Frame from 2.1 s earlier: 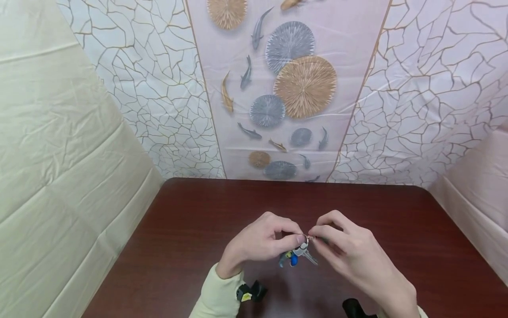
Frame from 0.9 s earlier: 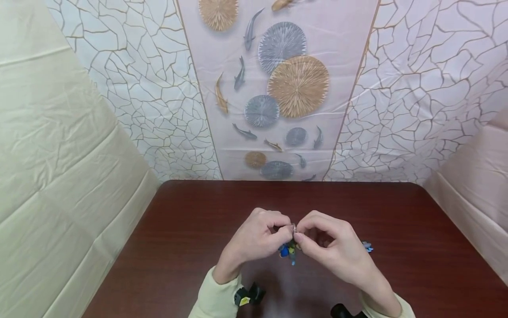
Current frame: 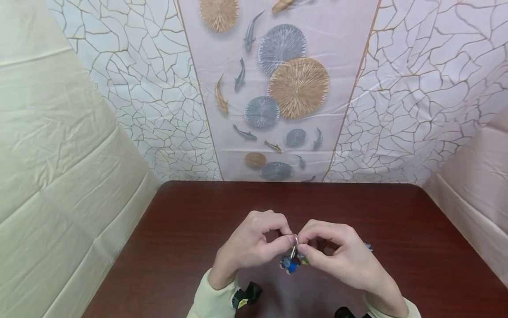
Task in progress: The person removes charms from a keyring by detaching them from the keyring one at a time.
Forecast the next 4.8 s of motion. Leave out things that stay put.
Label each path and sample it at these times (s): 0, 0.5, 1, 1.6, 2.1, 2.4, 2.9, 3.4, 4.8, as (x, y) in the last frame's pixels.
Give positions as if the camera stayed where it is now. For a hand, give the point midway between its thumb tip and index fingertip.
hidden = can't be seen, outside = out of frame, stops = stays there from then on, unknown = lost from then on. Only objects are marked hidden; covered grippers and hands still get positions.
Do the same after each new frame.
green dinosaur charm: (304, 260) (308, 260) (306, 258) (307, 257) (307, 256) (307, 256) (308, 258) (318, 249) (320, 248)
blue and gray figure charm: (291, 267) (293, 262) hidden hidden (293, 251) (288, 257) (289, 256) hidden hidden
left hand: (296, 239) (302, 239) (297, 240) (294, 233) (303, 232) (299, 236) stops

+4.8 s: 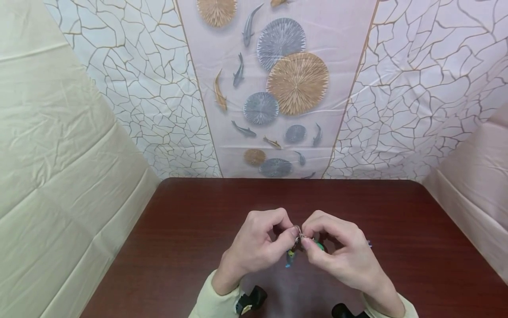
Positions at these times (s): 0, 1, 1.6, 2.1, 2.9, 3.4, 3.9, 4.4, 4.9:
left hand: (297, 234) (296, 229) (297, 228) (299, 227) (298, 226) (295, 225) (299, 224) (295, 226) (299, 224)

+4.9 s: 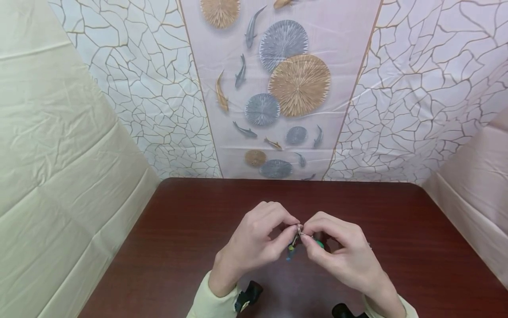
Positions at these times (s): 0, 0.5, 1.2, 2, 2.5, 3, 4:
keyring with keys and charms: (295, 239) (294, 242) (296, 243) (296, 245) (286, 229) (291, 230) (288, 234)
green dinosaur charm: (319, 243) (318, 244) (318, 243) (317, 244) (315, 243) (338, 252) (361, 262)
left hand: (301, 225) (296, 228) (297, 227) (298, 226) (291, 220) (295, 219) (296, 218)
right hand: (306, 240) (306, 241) (306, 240) (305, 240) (304, 241) (323, 239) (358, 251)

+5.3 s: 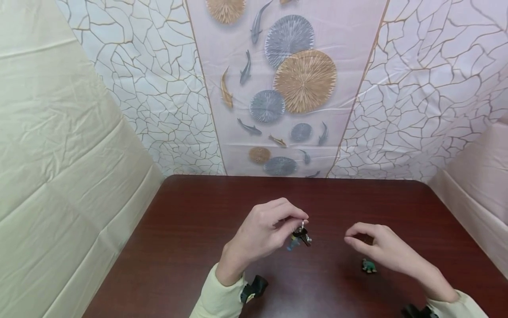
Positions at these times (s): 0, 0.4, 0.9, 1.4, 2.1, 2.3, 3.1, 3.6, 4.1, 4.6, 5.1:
keyring with keys and charms: (301, 235) (300, 235) (303, 236) (300, 236) (302, 236) (302, 234) (306, 242) (308, 243) (307, 242) stops
blue and gray figure charm: hidden hidden hidden hidden hidden (310, 236) hidden hidden hidden (330, 240) (331, 241)
left hand: (310, 220) (309, 221) (311, 222) (308, 220) (306, 220) (307, 222) (312, 227) (314, 230) (312, 227) (307, 224) (307, 224)
right hand: (349, 239) (335, 231) (317, 230) (309, 236) (308, 232) (313, 229) (318, 228) (322, 229) (320, 236) (314, 239) (314, 239)

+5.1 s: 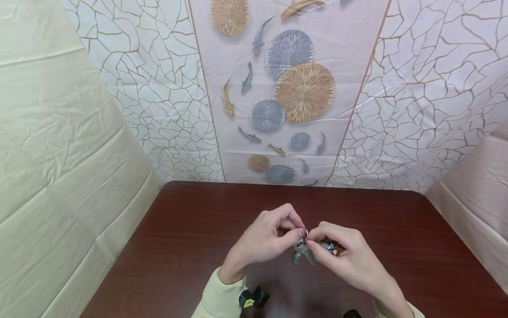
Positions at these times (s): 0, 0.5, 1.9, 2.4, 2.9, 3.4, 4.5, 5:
left hand: (306, 230) (305, 236) (304, 240) (309, 238) (306, 237) (308, 232) (311, 233) (307, 234)

